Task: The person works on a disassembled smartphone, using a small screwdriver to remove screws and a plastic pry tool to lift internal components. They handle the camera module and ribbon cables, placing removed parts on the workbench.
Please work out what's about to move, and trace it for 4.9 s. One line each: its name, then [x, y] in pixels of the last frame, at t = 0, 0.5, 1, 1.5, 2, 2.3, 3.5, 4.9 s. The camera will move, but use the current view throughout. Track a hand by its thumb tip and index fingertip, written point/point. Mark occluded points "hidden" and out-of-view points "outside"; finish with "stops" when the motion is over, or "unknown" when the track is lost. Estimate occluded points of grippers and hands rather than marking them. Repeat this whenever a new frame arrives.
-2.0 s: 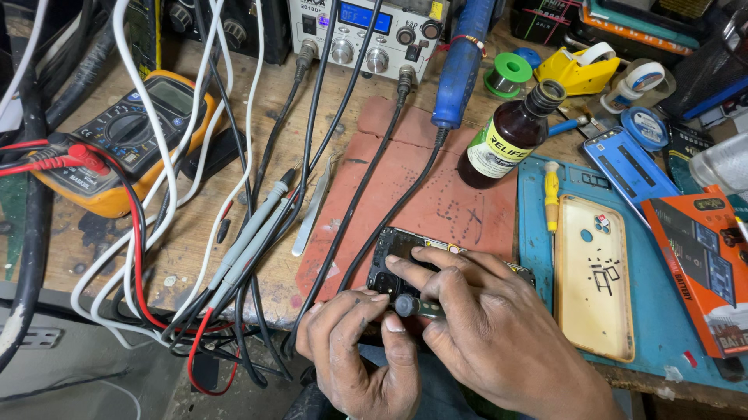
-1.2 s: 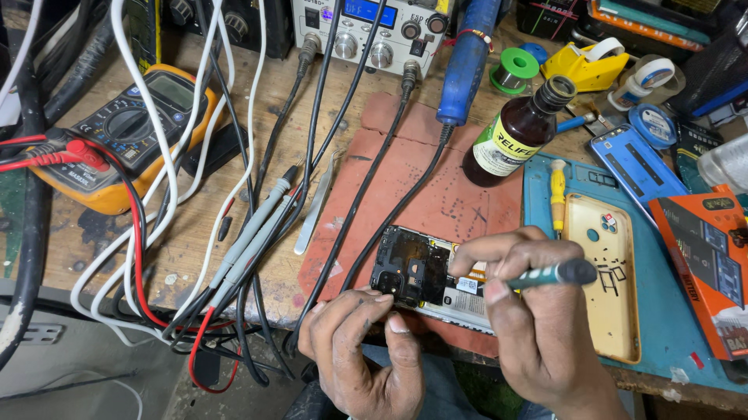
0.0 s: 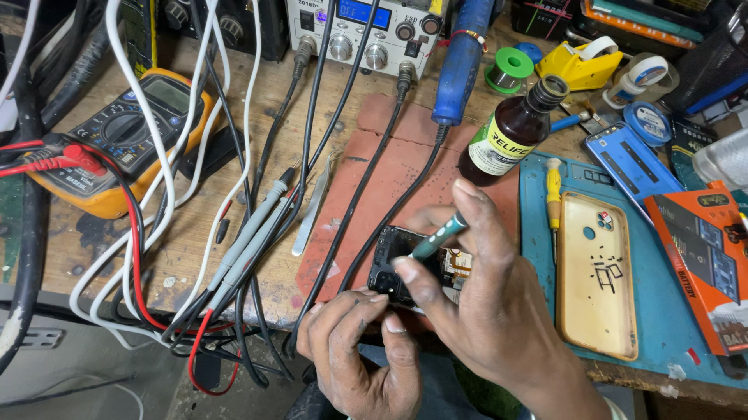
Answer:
green precision screwdriver: [434, 241] [412, 244] [424, 237] [418, 240] [423, 229] [573, 238] [624, 243] [602, 347]
left hand: [395, 315]/[377, 301] [395, 307]/[378, 295] [390, 305]/[375, 293] [389, 309]/[376, 296] [393, 307]/[379, 292] [392, 308]/[379, 294] [356, 332]/[300, 311] [353, 331]/[302, 314]
right hand: [401, 271]/[458, 194] [408, 275]/[444, 191] [409, 273]/[454, 199] [395, 271]/[421, 183] [407, 259]/[449, 178] [539, 247]/[658, 188] [591, 249]/[636, 244] [559, 316]/[599, 314]

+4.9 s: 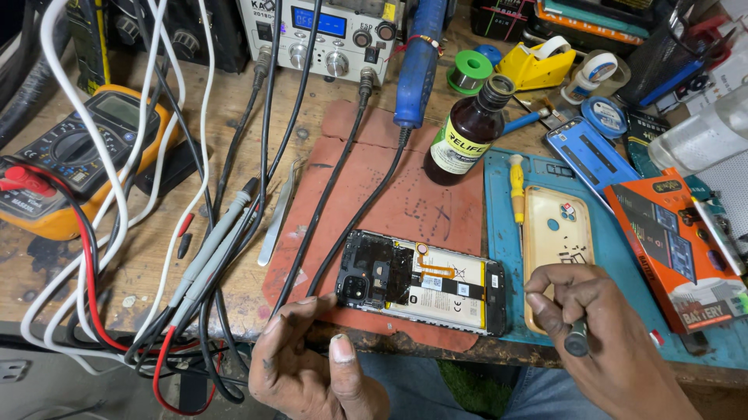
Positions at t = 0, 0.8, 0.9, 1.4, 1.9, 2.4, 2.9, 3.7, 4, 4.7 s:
green precision screwdriver: [577, 336] [570, 350] [570, 350] [575, 356] [572, 357] [543, 374] [584, 343] [570, 354] [586, 358] [581, 356]
right hand: [536, 308]/[573, 304] [528, 322]/[564, 324] [524, 319]/[568, 327] [539, 331]/[570, 335] [526, 318]/[564, 324] [521, 325]/[554, 333] [547, 306]/[584, 290] [540, 324]/[572, 308] [541, 324]/[578, 310] [530, 325]/[551, 296]

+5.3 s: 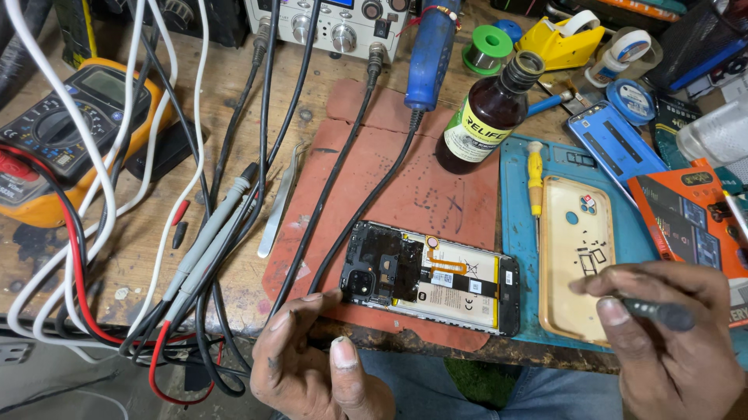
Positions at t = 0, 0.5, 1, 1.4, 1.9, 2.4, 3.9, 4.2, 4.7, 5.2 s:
green precision screwdriver: [650, 309] [634, 307] [622, 299] [596, 279] [593, 279] [590, 278] [583, 274] [617, 258] [674, 223] [597, 218]
opened smartphone with exposed battery: [430, 278] [430, 278] [430, 278] [430, 278] [430, 276] [430, 276] [424, 276] [414, 276] stops
left hand: [332, 338]/[281, 321] [339, 334]/[289, 314] [341, 330]/[294, 310] [371, 309]/[326, 286] [384, 293]/[356, 267] [382, 293]/[353, 270] [389, 297]/[300, 231] [384, 288]/[314, 234] [378, 280]/[316, 236] [363, 285]/[307, 238]
right hand: [609, 312]/[620, 292] [588, 316]/[672, 282] [589, 310]/[721, 299] [575, 301]/[683, 240] [567, 300]/[662, 245] [562, 302]/[677, 241] [556, 294]/[666, 224] [586, 278]/[669, 235] [650, 240]/outside [581, 235]/[683, 157]

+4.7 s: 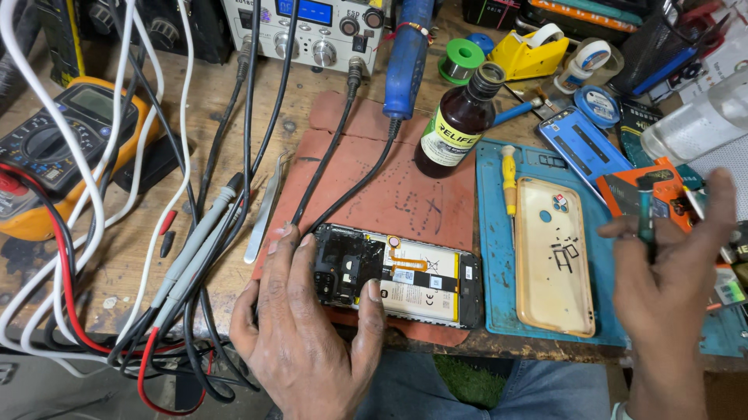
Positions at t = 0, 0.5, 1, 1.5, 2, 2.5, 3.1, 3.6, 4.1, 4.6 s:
green precision screwdriver: [645, 219] [575, 217] [533, 270] [522, 250] [520, 246] [524, 239] [527, 240] [587, 238] [566, 238] [551, 239]
left hand: [365, 284]/[303, 242] [351, 289]/[295, 245] [356, 289]/[300, 246] [360, 287]/[305, 249] [363, 291]/[308, 251] [369, 293]/[308, 251] [368, 293]/[309, 253] [369, 293]/[308, 252] [370, 290]/[309, 251] [372, 287]/[324, 248]
right hand: [625, 237]/[716, 187] [560, 234]/[649, 156] [509, 281]/[583, 186] [502, 265]/[563, 166] [502, 264]/[549, 164] [499, 261]/[530, 157] [498, 264]/[523, 167] [560, 251]/[614, 233] [549, 256]/[639, 227] [530, 258]/[614, 216]

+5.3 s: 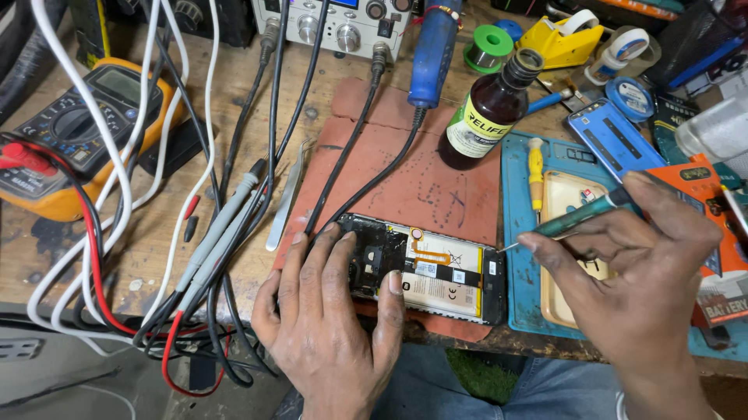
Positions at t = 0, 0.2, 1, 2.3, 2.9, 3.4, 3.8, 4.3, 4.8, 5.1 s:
green precision screwdriver: [569, 219] [569, 215] [712, 183] [568, 290] [551, 311] [557, 314] [556, 324] [569, 321] [623, 273] [608, 270]
right hand: [535, 245]/[620, 178] [534, 244]/[623, 176] [649, 229]/[735, 146] [532, 296]/[591, 200] [541, 301]/[578, 221] [533, 293]/[573, 204] [535, 305]/[563, 225] [540, 303]/[578, 235] [593, 283]/[731, 275] [586, 282]/[706, 264]

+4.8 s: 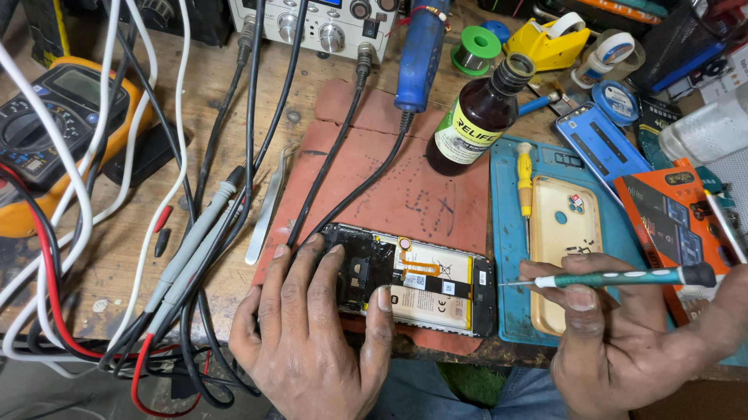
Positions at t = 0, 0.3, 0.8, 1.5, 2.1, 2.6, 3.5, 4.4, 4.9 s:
green precision screwdriver: [610, 279] [594, 275] [574, 274] [563, 253] [564, 258] [556, 255] [578, 253] [518, 379] [511, 390]
right hand: [580, 289]/[715, 281] [573, 286]/[690, 270] [534, 291]/[655, 258] [530, 283]/[633, 223] [529, 280]/[618, 217] [536, 284]/[627, 233] [572, 267]/[630, 201] [507, 343]/[608, 312] [499, 356]/[590, 345]

